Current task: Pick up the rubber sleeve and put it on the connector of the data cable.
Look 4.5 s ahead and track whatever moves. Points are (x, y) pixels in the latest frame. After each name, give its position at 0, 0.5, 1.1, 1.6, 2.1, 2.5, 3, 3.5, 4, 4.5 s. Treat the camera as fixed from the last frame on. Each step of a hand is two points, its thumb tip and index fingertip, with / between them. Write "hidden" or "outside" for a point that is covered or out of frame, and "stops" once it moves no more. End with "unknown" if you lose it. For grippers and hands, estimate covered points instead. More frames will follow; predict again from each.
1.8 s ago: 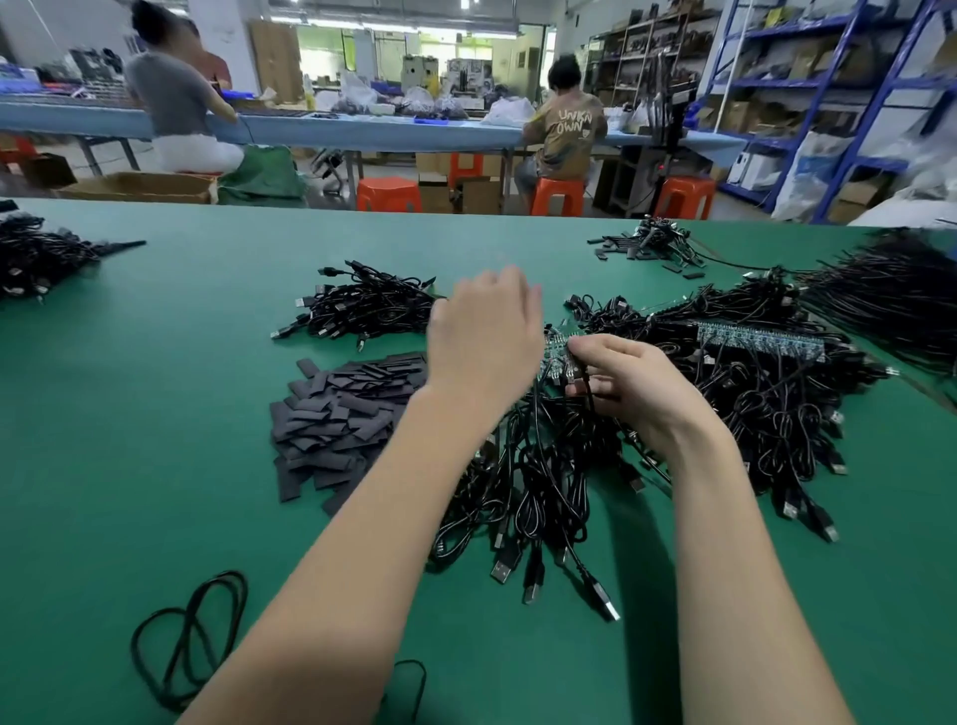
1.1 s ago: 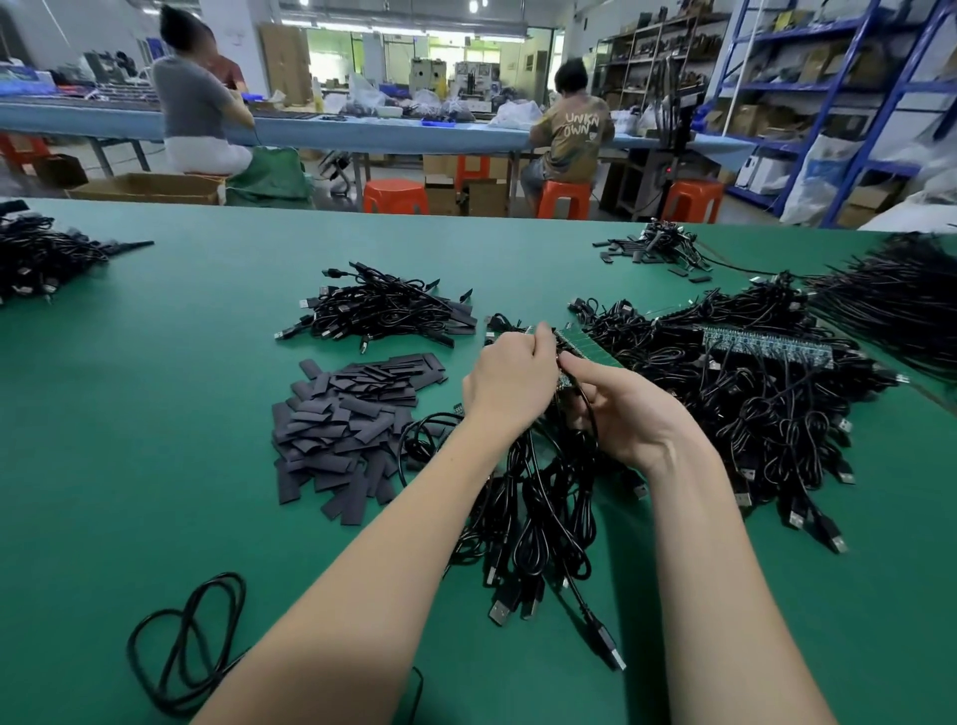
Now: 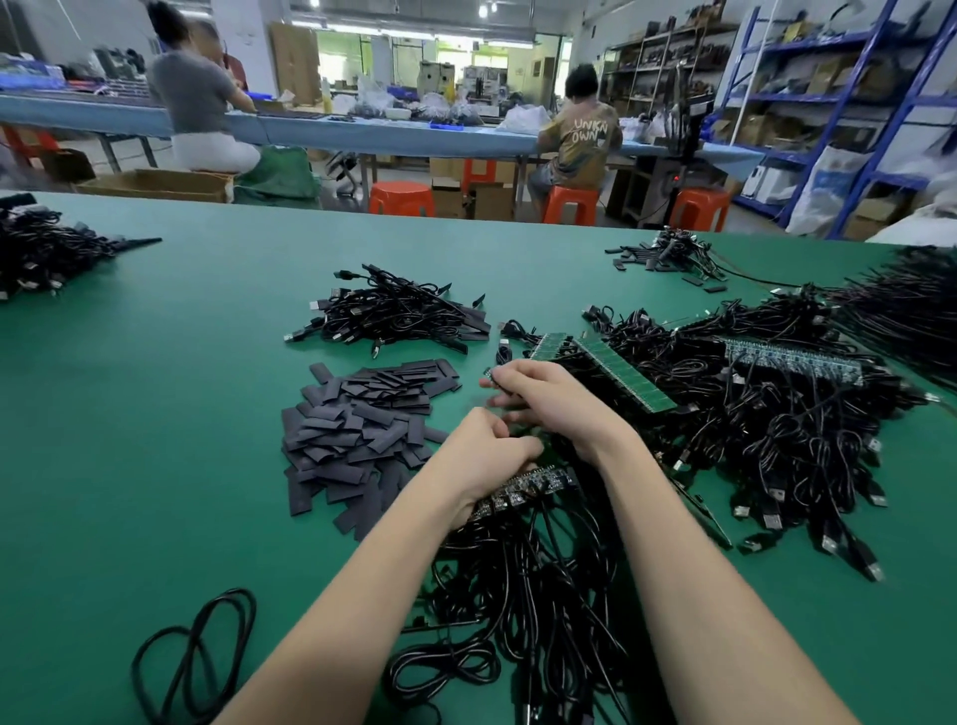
circuit board strip with attached black cables: (520, 490) (524, 484) (501, 486) stops
bundled black USB data cable: (586, 478) (585, 472) (573, 479) (577, 490) (565, 497) (589, 490) (573, 484) stops
flat dark gray rubber sleeve: hidden hidden hidden hidden (430, 394) (532, 336) (578, 351) (575, 356) (578, 375) (587, 354)
left hand: (540, 445)/(513, 441) (548, 429)/(531, 451) (510, 388)/(510, 387) (501, 406)/(494, 406) (511, 418)/(492, 413) (525, 409)/(508, 391) (533, 395)/(535, 374) (531, 401)/(535, 380) (538, 419)/(545, 388) (546, 400)/(533, 386)
right hand: (493, 370)/(485, 386) (547, 356)/(540, 367) (493, 373)/(498, 375) (495, 365)/(497, 374) (447, 387)/(430, 388) (520, 345)/(540, 342) (564, 361)/(564, 342) (559, 368)/(560, 349) (571, 390)/(562, 371) (574, 372)/(571, 350)

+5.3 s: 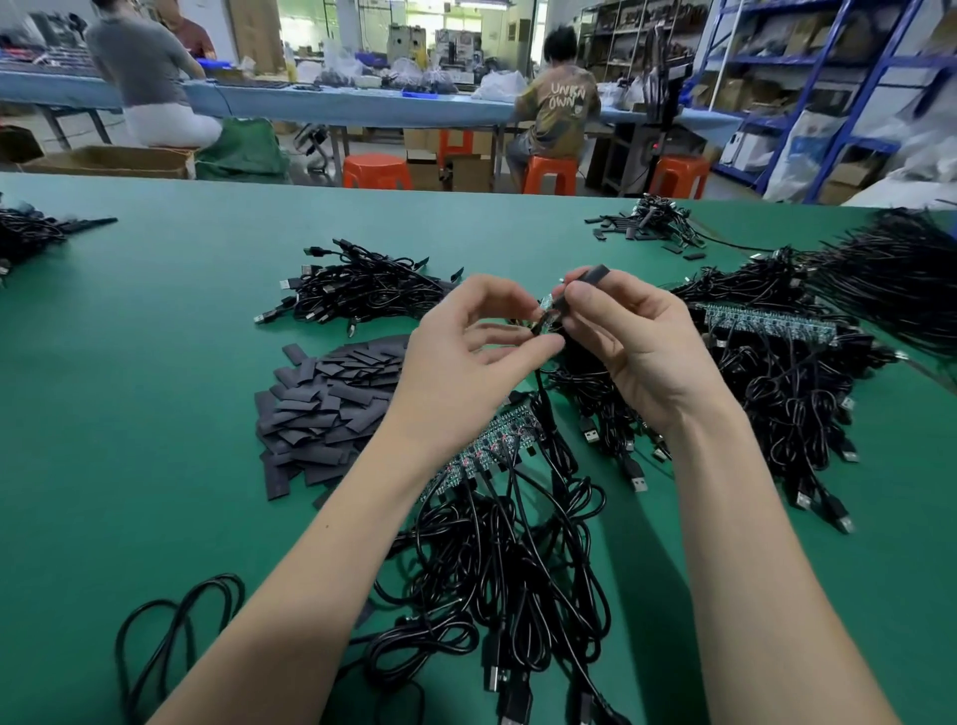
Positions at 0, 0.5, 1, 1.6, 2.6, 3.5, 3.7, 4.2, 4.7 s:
bundled black USB data cable: (555, 444) (546, 423) stops
flat dark gray rubber sleeve: (583, 284) (572, 300) (564, 303) (555, 305) (543, 310) (543, 323) (535, 320) (522, 316) (521, 314)
left hand: (553, 341)/(535, 316) (539, 347)/(532, 327) (539, 351)/(534, 336) (528, 345)/(527, 332) (528, 347)/(524, 344) (529, 359)/(525, 356) (524, 356)/(516, 351) (516, 350)/(502, 344) (513, 353)/(502, 348)
right hand: (572, 295)/(569, 284) (574, 297)/(565, 295) (557, 308)/(545, 308) (552, 301)/(544, 300) (531, 317)/(522, 318) (535, 328)/(528, 335) (531, 321)/(523, 306) (514, 316)/(518, 284) (513, 317)/(521, 279)

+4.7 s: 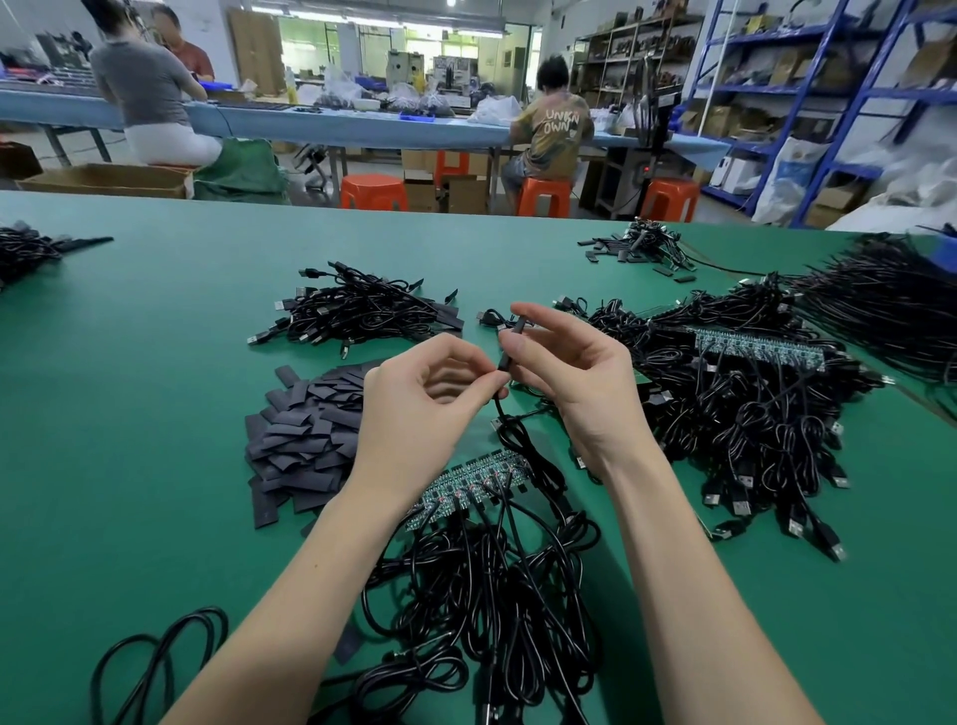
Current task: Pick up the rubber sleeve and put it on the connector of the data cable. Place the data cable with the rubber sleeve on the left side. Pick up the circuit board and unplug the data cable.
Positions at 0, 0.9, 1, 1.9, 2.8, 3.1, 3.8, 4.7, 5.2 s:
circuit board strip with attached black cables: (467, 487) (467, 487) (467, 487) (467, 487) (478, 490) (514, 474) (504, 454) hidden hidden
bundled black USB data cable: (531, 456) (542, 456) (545, 448) (399, 268) (380, 301) hidden hidden hidden hidden
flat dark gray rubber sleeve: (513, 341) (518, 335) (537, 319) (466, 270) hidden hidden hidden hidden hidden
bundled black USB data cable: hidden hidden hidden hidden (560, 536) (568, 528) (563, 523) (526, 481) (525, 485)
left hand: (505, 379)/(494, 375) (515, 385)/(501, 373) (534, 411)/(524, 390) (403, 256)/(426, 259) (487, 394)/(483, 431) (507, 390)/(478, 457) (510, 357)/(474, 435) (519, 406)/(525, 403) unknown
right hand: (504, 344)/(513, 307) (511, 334)/(520, 302) (530, 318)/(551, 275) (519, 359)/(511, 362) (505, 432)/(514, 453) (504, 447)/(510, 446) (516, 416)/(526, 420) (509, 339)/(513, 339) (403, 420)/(404, 413)

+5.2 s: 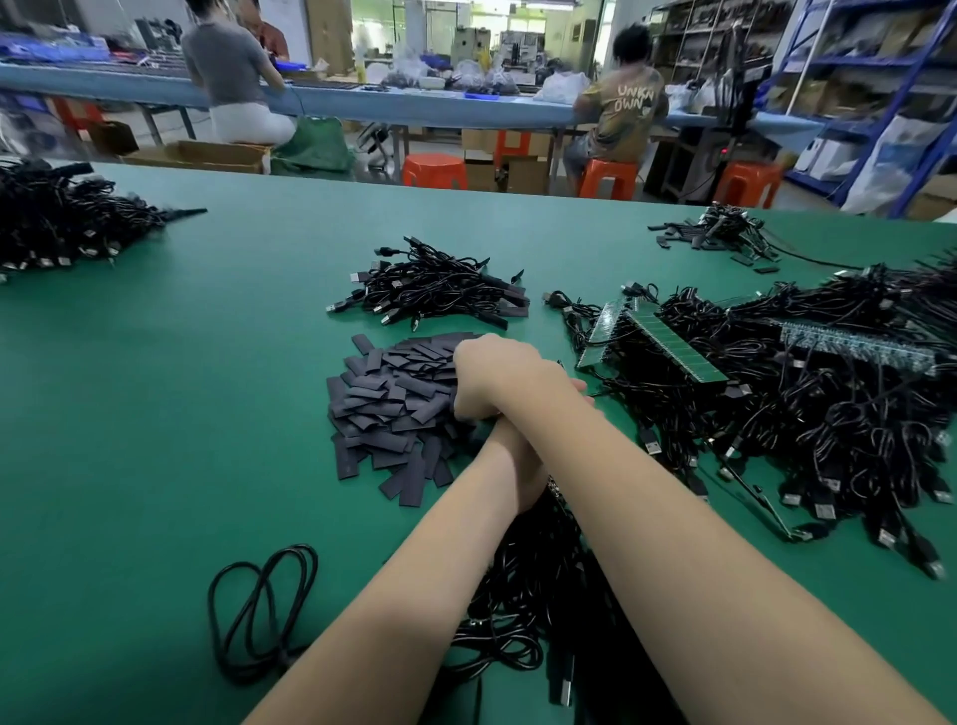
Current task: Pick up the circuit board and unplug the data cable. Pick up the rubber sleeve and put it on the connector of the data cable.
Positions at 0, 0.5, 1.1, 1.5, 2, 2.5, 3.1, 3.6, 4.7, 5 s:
flat dark gray rubber sleeve: hidden (472, 314) (624, 330) (627, 328) (636, 327) (650, 340) (659, 354) (643, 362) (627, 370) (628, 369)
right hand: (474, 393)/(477, 385) (476, 327)/(476, 318) (614, 340)/(603, 327) (615, 339)/(611, 320) (637, 336)/(627, 317) (656, 346)/(635, 329) (667, 358)/(639, 348) (645, 369)/(628, 349) (627, 376)/(611, 372) (628, 369)/(614, 367)

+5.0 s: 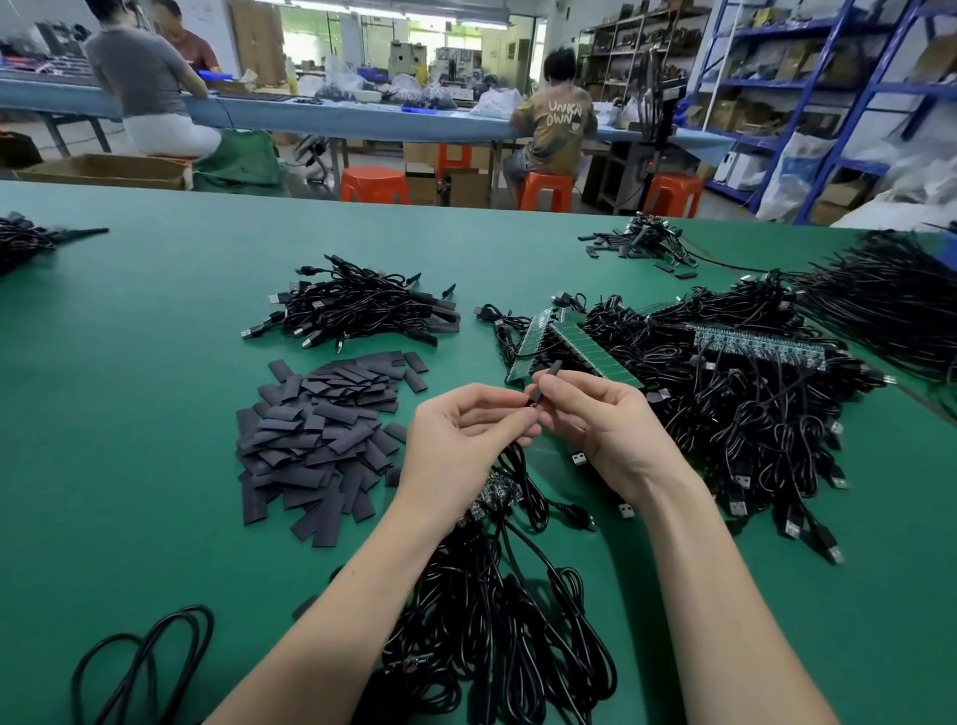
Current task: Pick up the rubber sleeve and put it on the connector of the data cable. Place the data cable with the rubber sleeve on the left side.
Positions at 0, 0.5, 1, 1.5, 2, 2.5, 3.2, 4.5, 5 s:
bundled black USB data cable: (522, 489) (525, 491) (523, 491) (521, 482) (520, 481) (521, 476) (520, 477) (509, 392) (382, 271)
flat dark gray rubber sleeve: (544, 384) (551, 388) (546, 390) (533, 378) (533, 380) (529, 374) (532, 373) hidden (442, 262)
left hand: (535, 419)/(526, 405) (542, 423)/(533, 408) (540, 422)/(528, 413) (532, 411)/(519, 405) (530, 410)/(519, 405) (525, 410)/(516, 401) (533, 410)/(520, 399) (508, 386)/(497, 363) (398, 279)/(397, 259)
right hand: (544, 385)/(532, 382) (551, 389)/(539, 385) (545, 396)/(531, 395) (532, 375)/(535, 338) (536, 372)/(533, 352) (523, 372)/(530, 332) (529, 369)/(536, 332) (569, 338)/(525, 355) (519, 355)/(489, 378)

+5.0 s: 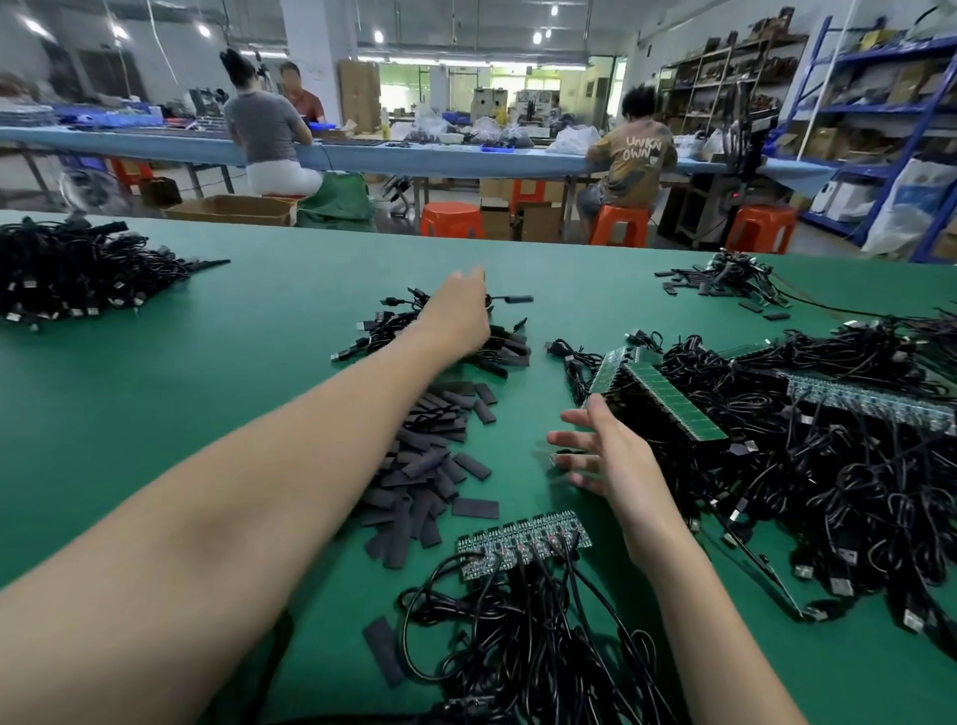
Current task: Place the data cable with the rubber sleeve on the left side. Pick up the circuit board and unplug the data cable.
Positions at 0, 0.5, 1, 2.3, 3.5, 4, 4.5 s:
circuit board strip with attached black cables: (523, 544) (523, 544) (549, 540) (545, 533) (538, 555) stops
bundled black USB data cable: (461, 306) (454, 333) (457, 337) hidden hidden hidden hidden
bundled black USB data cable: hidden hidden (628, 651) (603, 608) (597, 599) (590, 594) (584, 588)
flat dark gray rubber sleeve: hidden hidden hidden hidden (471, 467) (469, 463) (513, 397)
left hand: (474, 314)/(475, 295) (502, 357)/(482, 330) (563, 434)/(550, 490) (566, 426)/(526, 499) (596, 467)/(589, 462) unknown
right hand: (592, 396)/(559, 416) (566, 416)/(551, 429) (557, 509)/(573, 522) (606, 463)/(614, 461) (591, 406)/(602, 396) (472, 465)/(485, 441) (510, 408)/(516, 411)

